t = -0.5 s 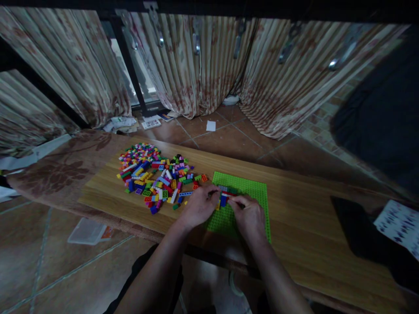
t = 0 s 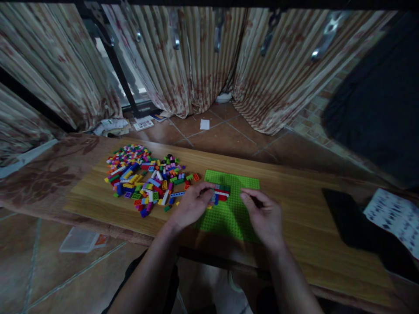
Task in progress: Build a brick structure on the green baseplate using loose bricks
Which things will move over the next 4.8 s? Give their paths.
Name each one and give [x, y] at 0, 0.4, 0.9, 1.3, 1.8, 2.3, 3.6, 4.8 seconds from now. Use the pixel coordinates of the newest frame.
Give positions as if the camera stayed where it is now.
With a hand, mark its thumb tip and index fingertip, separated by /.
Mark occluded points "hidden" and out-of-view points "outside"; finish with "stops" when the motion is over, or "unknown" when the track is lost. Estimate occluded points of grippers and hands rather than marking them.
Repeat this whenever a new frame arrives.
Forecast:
grey brick: hidden [221, 200] [232, 201] [227, 207] [227, 207] [224, 205] stops
left hand: [214, 192]/[220, 190] [223, 196]/[226, 193] [202, 187]/[205, 186] [202, 191]/[206, 193] [203, 190]/[206, 192] [204, 191]/[207, 193] [221, 197]/[210, 180] [220, 199]/[211, 181]
right hand: [240, 196]/[237, 193] [222, 211]/[223, 194] [230, 208]/[231, 197] [229, 212]/[227, 201] [228, 212]/[232, 209] [229, 208]/[226, 204] [234, 207]/[230, 203] [228, 205]/[226, 206]

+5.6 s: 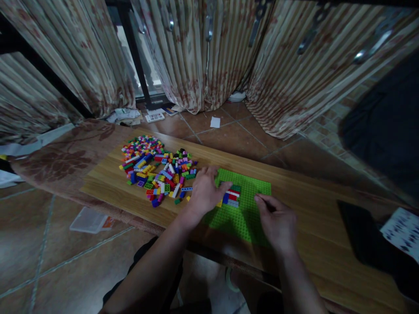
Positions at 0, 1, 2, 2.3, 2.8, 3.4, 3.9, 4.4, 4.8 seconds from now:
small yellow brick: [188, 198] [188, 198] [188, 198] [188, 198] [186, 201] [225, 189] [232, 196] [244, 194] [240, 198]
left hand: [229, 184]/[221, 171] [157, 157]/[157, 155] [149, 158]/[149, 156] [148, 158]/[147, 156] [153, 158]/[152, 156] [225, 186]/[225, 194] [237, 194]/[238, 202] [227, 184]/[227, 194] [220, 187]/[220, 181]
right hand: [256, 198]/[254, 198] [253, 188]/[257, 188] [213, 200]/[214, 201] [190, 203]/[188, 200] [187, 203]/[186, 206] [224, 191]/[223, 189] [234, 201]/[230, 194] [244, 198]/[243, 196] [242, 201]/[240, 199]

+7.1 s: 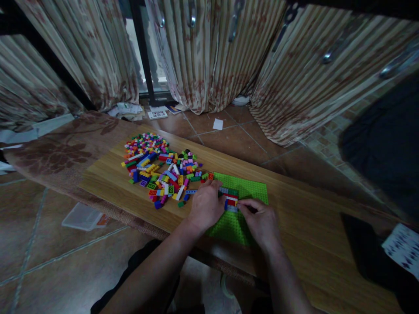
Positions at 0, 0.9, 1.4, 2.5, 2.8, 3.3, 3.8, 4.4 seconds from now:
left hand: [221, 196]/[222, 188] [218, 199]/[220, 190] [213, 188]/[217, 185] [189, 171]/[196, 161] [181, 166]/[183, 158] [131, 157]/[127, 154] [122, 158]/[117, 154] [132, 156]/[128, 153]
right hand: [240, 203]/[236, 205] [237, 202]/[233, 203] [266, 199]/[262, 199] [238, 197]/[234, 195] [213, 197]/[209, 194] [201, 197]/[200, 194] [179, 187]/[174, 180] [177, 186]/[174, 176]

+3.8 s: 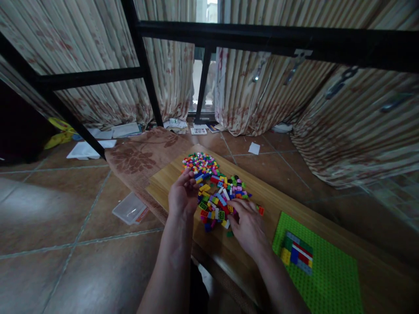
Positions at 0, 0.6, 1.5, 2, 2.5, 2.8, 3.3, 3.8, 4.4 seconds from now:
long yellow brick: hidden hidden [327, 263] [377, 293] [325, 281] [317, 278] [303, 269] [297, 264] [297, 264]
left hand: [192, 175]/[190, 171] [199, 175]/[199, 172] [264, 198]/[261, 194] [305, 240]/[305, 237] [334, 287]/[331, 288] [318, 279]/[312, 285] [282, 242]/[281, 248] [283, 248]/[281, 250] [290, 255]/[280, 246]
right hand: [231, 213]/[226, 203] [229, 211]/[226, 200] [333, 263]/[325, 252] [373, 295]/[366, 278] [320, 287]/[316, 270] [315, 283]/[310, 276] [308, 276]/[302, 268] [304, 271]/[302, 264] [307, 276]/[298, 271]

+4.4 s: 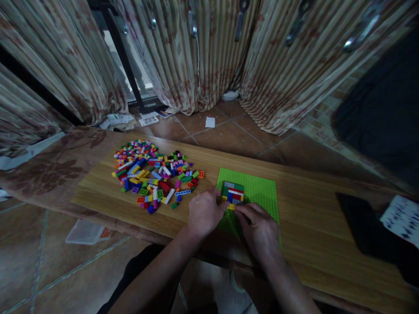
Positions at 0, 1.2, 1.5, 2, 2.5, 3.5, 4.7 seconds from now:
left hand: [225, 202]/[220, 198] [224, 203]/[223, 198] [224, 202]/[223, 198] [223, 200]/[222, 195] [224, 200]/[226, 197] [140, 156]/[147, 163] [98, 161]/[104, 166]
right hand: [237, 211]/[233, 211] [238, 210]/[232, 213] [238, 208]/[233, 213] [237, 207]/[231, 213] [262, 195]/[258, 194] [232, 198]/[229, 197] [187, 189]/[189, 184]

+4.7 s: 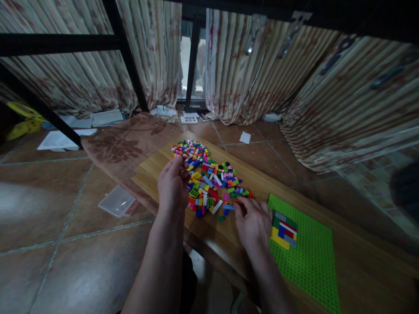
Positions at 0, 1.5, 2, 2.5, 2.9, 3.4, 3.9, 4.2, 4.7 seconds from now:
small orange brick: hidden [320, 252] [304, 253] [304, 252] [303, 253] [297, 247] [294, 246] stops
left hand: [185, 155]/[185, 160] [291, 226]/[296, 222] [278, 227]/[279, 221] [276, 228]/[277, 221] [277, 230]/[278, 224] stops
right hand: [238, 204]/[237, 199] [325, 252]/[318, 248] [309, 252]/[301, 250] [307, 256]/[300, 252] [304, 257]/[299, 251] [300, 252]/[293, 245] [299, 251]/[292, 248] [297, 250]/[290, 249] [295, 246]/[290, 248]

